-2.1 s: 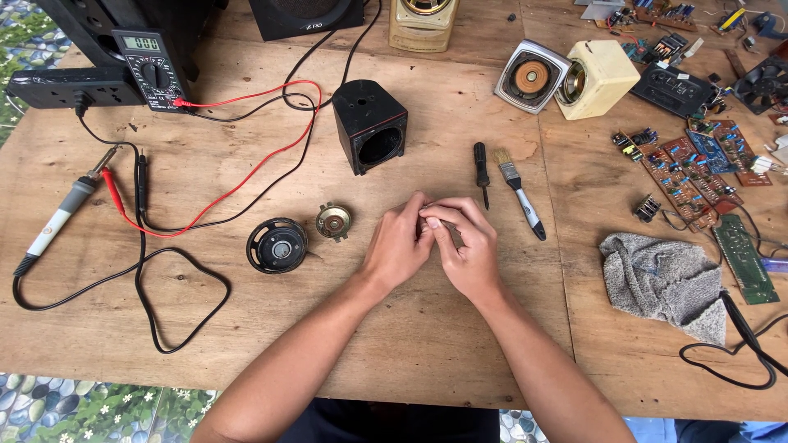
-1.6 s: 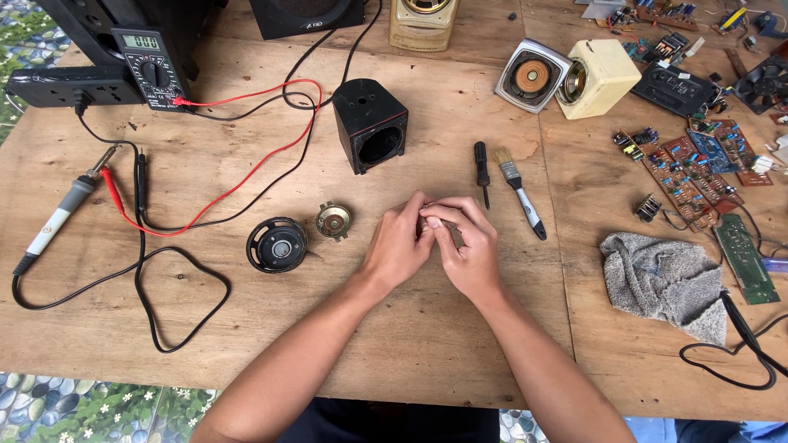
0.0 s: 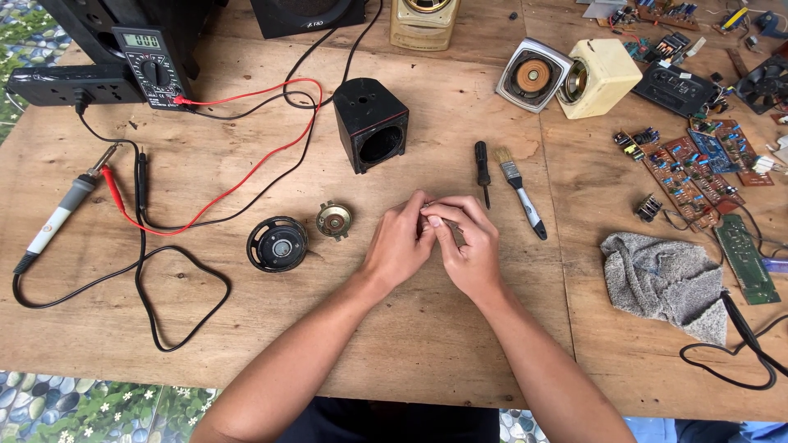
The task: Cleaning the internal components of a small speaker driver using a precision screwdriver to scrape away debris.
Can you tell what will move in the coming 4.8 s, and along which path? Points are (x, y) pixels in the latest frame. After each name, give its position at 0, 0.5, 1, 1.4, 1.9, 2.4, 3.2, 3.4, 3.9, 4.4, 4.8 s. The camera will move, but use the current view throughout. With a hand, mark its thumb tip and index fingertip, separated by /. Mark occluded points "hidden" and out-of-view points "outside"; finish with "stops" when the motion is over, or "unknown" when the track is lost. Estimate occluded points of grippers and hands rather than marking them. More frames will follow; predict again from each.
clear-handled precision screwdriver: (431, 217) (432, 217) (450, 215) (470, 204) (463, 196) (466, 197) (457, 200) stops
left hand: (428, 225)/(437, 209) (427, 226)/(437, 208) (429, 224)/(438, 204) (445, 219)/(451, 208) (445, 212)/(450, 206) (442, 212)/(443, 211) (442, 220)/(436, 214) (443, 220)/(437, 215) (444, 221)/(438, 217) (437, 222)/(432, 215) (435, 224)/(432, 217)
right hand: (435, 214)/(422, 212) (436, 213)/(422, 213) (443, 207)/(430, 206) (465, 200)/(458, 192) (452, 203)/(446, 194) (454, 203)/(450, 194) (448, 207)/(440, 199) stops

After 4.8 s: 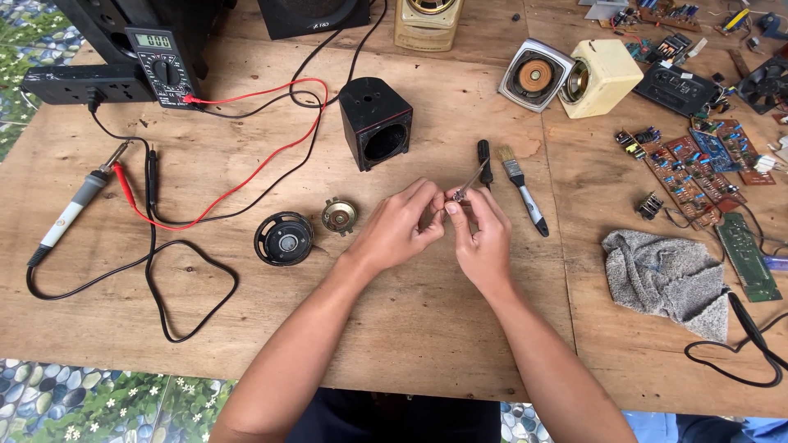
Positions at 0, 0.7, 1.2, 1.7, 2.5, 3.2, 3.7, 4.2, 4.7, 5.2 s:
clear-handled precision screwdriver: (461, 193) (458, 198) (458, 199) (466, 190) (466, 185) (448, 200) (453, 196) (447, 190) (435, 183) (441, 186)
left hand: (439, 219)/(436, 212) (440, 215)/(438, 210) (441, 210)/(444, 209) (448, 207)/(448, 205) (445, 205)/(445, 203) (437, 220)/(438, 218) (436, 210)/(440, 212) (434, 201)/(438, 198) (425, 198)/(432, 193) (431, 201)/(436, 190)
right hand: (451, 202)/(447, 194) (451, 204)/(457, 198) (449, 204)/(456, 199) (460, 198)/(457, 189) (460, 193)/(454, 183) (442, 208)/(439, 199) (445, 203)/(449, 195) (444, 204)/(447, 194) (441, 210)/(445, 191) (436, 211)/(443, 192)

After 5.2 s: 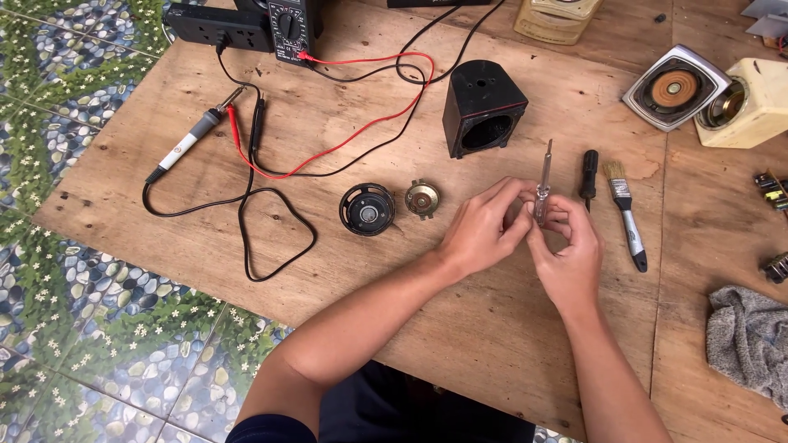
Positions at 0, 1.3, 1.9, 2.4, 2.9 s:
clear-handled precision screwdriver: (543, 191) (546, 185) (550, 185) (558, 185) (561, 186)

